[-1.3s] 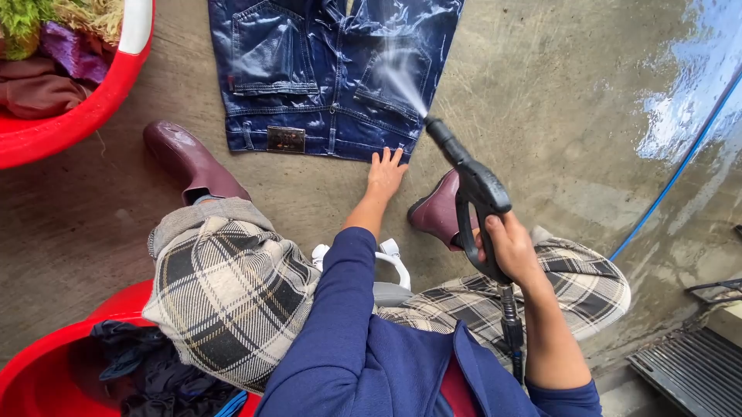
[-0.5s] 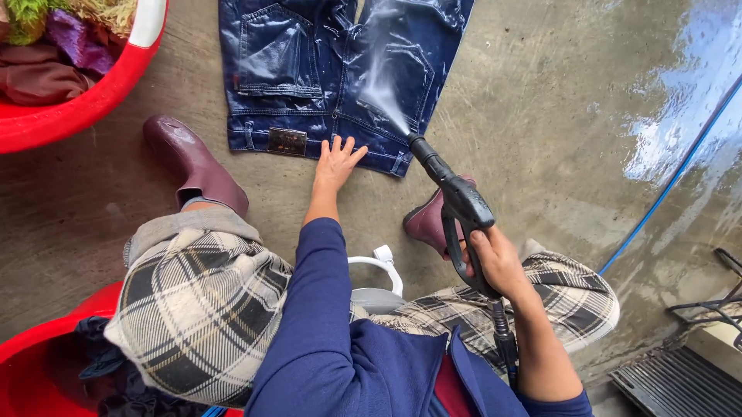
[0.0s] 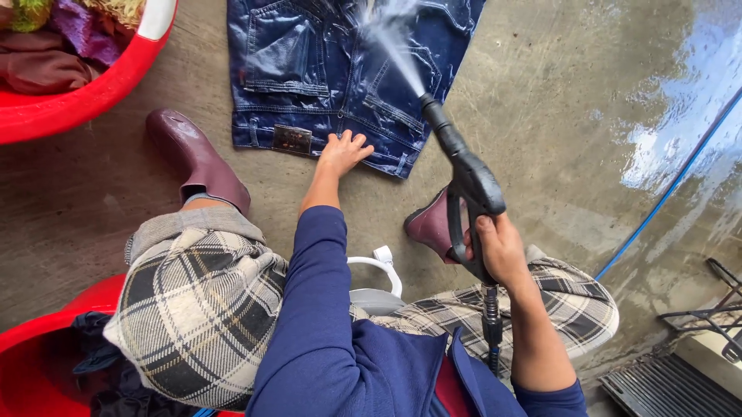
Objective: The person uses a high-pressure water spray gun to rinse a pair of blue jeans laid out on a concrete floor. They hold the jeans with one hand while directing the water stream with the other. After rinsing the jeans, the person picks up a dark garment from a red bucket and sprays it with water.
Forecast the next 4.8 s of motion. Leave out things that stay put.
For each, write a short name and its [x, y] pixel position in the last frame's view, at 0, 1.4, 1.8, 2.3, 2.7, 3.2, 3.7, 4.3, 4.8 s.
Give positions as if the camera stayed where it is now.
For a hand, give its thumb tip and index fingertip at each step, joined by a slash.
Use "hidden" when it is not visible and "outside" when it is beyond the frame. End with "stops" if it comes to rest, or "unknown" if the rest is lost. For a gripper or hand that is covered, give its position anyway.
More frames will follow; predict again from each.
blue jeans: [350, 64] [357, 77] [357, 73] [398, 61] [389, 54] [369, 62] [376, 41] [370, 50] [381, 60]
black pressure spray gun: [475, 185] [498, 211] [517, 216] [509, 232] [492, 209] [524, 138] [519, 155] [482, 182] [476, 169]
left hand: [358, 144]/[368, 146] [411, 199]/[415, 200] [419, 192]/[424, 192] [398, 173]/[397, 174] [399, 169]/[400, 169] [396, 167]/[397, 163] [393, 167]/[392, 160] [405, 177]/[419, 152] [381, 179]/[393, 172]
right hand: [483, 215]/[475, 219] [506, 236]/[496, 236] [526, 243]/[515, 247] [517, 261]/[507, 268] [494, 235]/[485, 250] [529, 165]/[518, 167] [522, 181]/[512, 188] [488, 208]/[481, 211] [480, 195]/[476, 201]

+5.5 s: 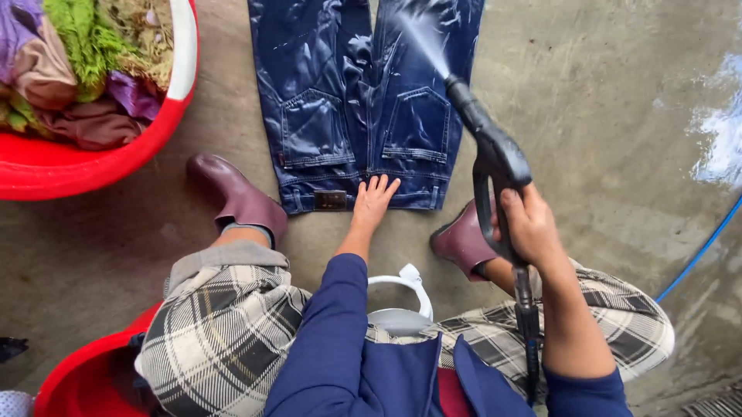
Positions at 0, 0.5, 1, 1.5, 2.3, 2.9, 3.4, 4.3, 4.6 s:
blue jeans: [365, 87] [366, 103] [362, 113] [359, 113] [358, 133] [372, 173] stops
black pressure spray gun: [500, 158] [484, 157] [469, 162] [445, 229] [441, 233] [414, 276] [431, 265] [448, 226] [447, 211]
left hand: [387, 191]/[398, 180] [395, 191]/[399, 190] [409, 201]/[406, 203] [400, 201]/[409, 196] [382, 205]/[387, 200] [366, 246]/[367, 241] [331, 237]/[332, 199] [313, 298]/[311, 276] [311, 299]/[317, 280]
right hand: [508, 190]/[502, 197] [494, 192]/[489, 200] [474, 194]/[473, 202] [455, 255]/[454, 261] [448, 265]/[450, 273] [429, 303]/[427, 301] [443, 296]/[442, 295] [458, 254]/[457, 257] [458, 242]/[456, 247]

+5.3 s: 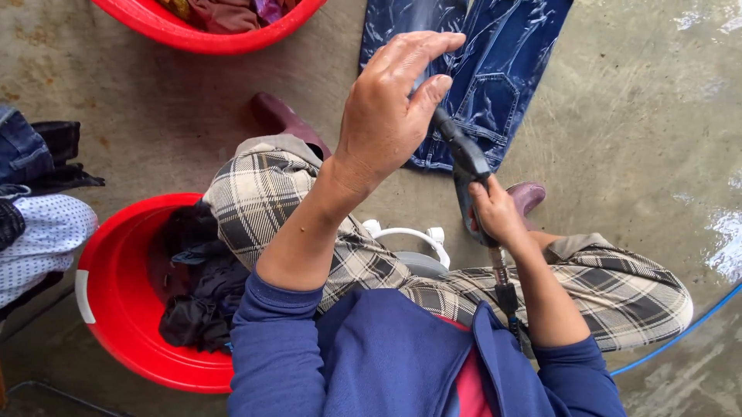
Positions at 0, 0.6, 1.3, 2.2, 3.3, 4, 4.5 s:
black pressure spray gun: [467, 158] [443, 164] [436, 157] [469, 130] [506, 132] [526, 96] [496, 96]
left hand: [442, 77]/[459, 39] [442, 79]/[457, 39] [440, 78]/[455, 38] [422, 73]/[437, 33] [430, 70]/[443, 30] [412, 73]/[427, 39] [421, 68]/[436, 34]
right hand: [474, 184]/[475, 192] [449, 189]/[449, 183] [442, 182]/[444, 163] [475, 154]/[477, 164] [509, 155]/[508, 164] [526, 126]/[522, 134] [500, 128]/[495, 125]

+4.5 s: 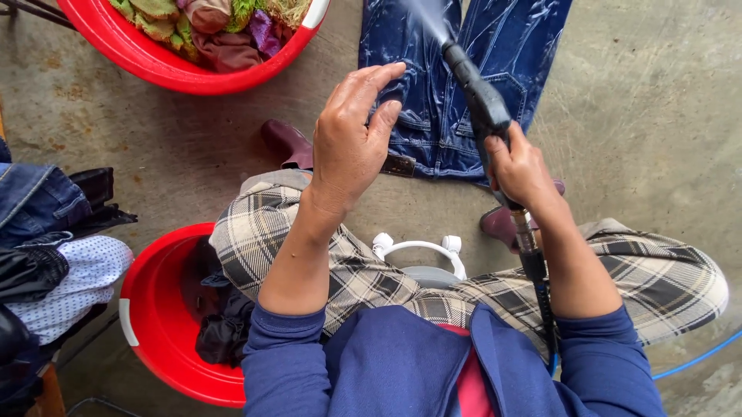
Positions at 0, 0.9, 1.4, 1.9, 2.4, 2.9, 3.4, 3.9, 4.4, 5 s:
blue jeans: [450, 76] [450, 76] [450, 76] [450, 76] [446, 81] [448, 80] [439, 81] stops
black pressure spray gun: [486, 108] [449, 79] [425, 107] [472, 94] [504, 146] [521, 141] [507, 168] [533, 150] [549, 140] [564, 121]
left hand: [392, 100]/[401, 68] [384, 79]/[389, 41] [384, 79]/[390, 39] [398, 73]/[407, 32] [379, 140]/[379, 131] [403, 116]/[401, 118] [386, 138]/[388, 144] [456, 132]/[459, 106] [476, 115]/[467, 91] [459, 110]/[458, 89]
right hand: [493, 139]/[489, 136] [458, 105]/[455, 100] [438, 133]/[437, 127] [481, 125]/[480, 114] [510, 171]/[512, 163] [523, 171]/[521, 183] [514, 191]/[517, 186] [533, 181]/[532, 193] [549, 168]/[539, 189] [566, 147]/[557, 165]

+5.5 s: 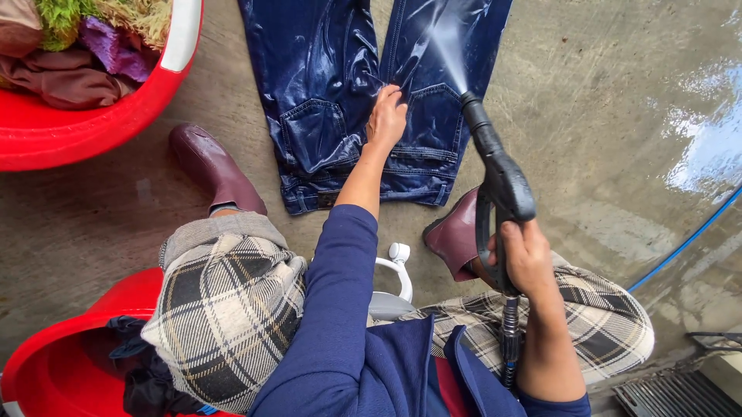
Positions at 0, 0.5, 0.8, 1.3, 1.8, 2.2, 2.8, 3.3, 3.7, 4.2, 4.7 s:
blue jeans: [371, 87] [369, 87] [370, 84] [385, 92] [377, 99] [383, 91] [385, 95] [388, 101] stops
black pressure spray gun: [507, 188] [499, 181] [464, 186] [483, 167] [472, 179] [428, 209] [426, 237] [446, 249] [425, 259] [433, 263] [447, 241]
left hand: [405, 107]/[401, 97] [404, 109]/[400, 96] [416, 120]/[411, 110] [421, 152]/[416, 137] [391, 138]/[390, 133] [366, 154]/[379, 132] [361, 166]/[362, 157] [355, 171]/[355, 176] [356, 169]/[357, 175] [359, 165]/[358, 171] [358, 173]/[361, 175]
right hand: [508, 221]/[499, 229] [504, 218]/[496, 223] [468, 217]/[466, 221] [484, 206]/[481, 212] [472, 217]/[469, 229] [431, 240]/[435, 229] [433, 267]/[434, 268] [451, 283]/[455, 283] [434, 290]/[435, 283] [440, 295]/[442, 287] [448, 277]/[450, 277]

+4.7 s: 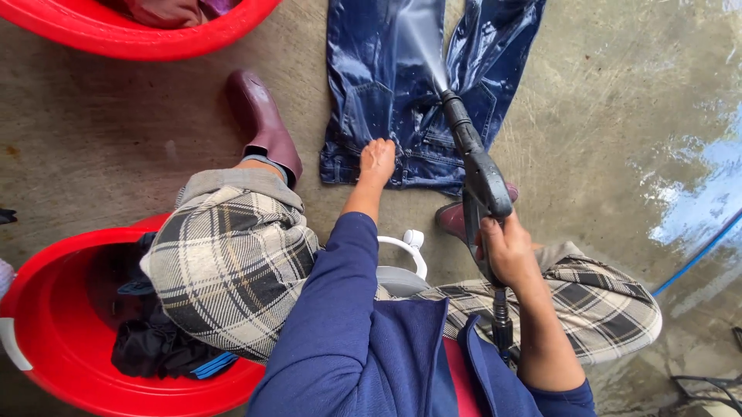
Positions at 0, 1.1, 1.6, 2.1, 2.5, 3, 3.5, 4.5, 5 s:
blue jeans: [423, 87] [443, 85] [449, 94] [449, 93] [445, 89] [443, 92] [442, 94] stops
black pressure spray gun: [486, 185] [520, 193] [522, 240] [512, 283] [487, 268] [443, 211] [428, 177] [531, 147] [485, 173]
left hand: [386, 149]/[388, 151] [422, 179]/[411, 138] [419, 204]/[398, 169] [445, 196]/[428, 161] [436, 193]/[429, 166] [434, 190]/[431, 168] [434, 196]/[433, 192] [369, 57]/[376, 43] [390, 93]/[386, 81]
right hand: [483, 218]/[483, 223] [517, 225]/[509, 244] [525, 272]/[519, 280] [518, 319]/[517, 326] [491, 304]/[496, 302] [449, 247]/[458, 215] [439, 209]/[445, 183] [532, 178]/[521, 190] [491, 202]/[484, 210]

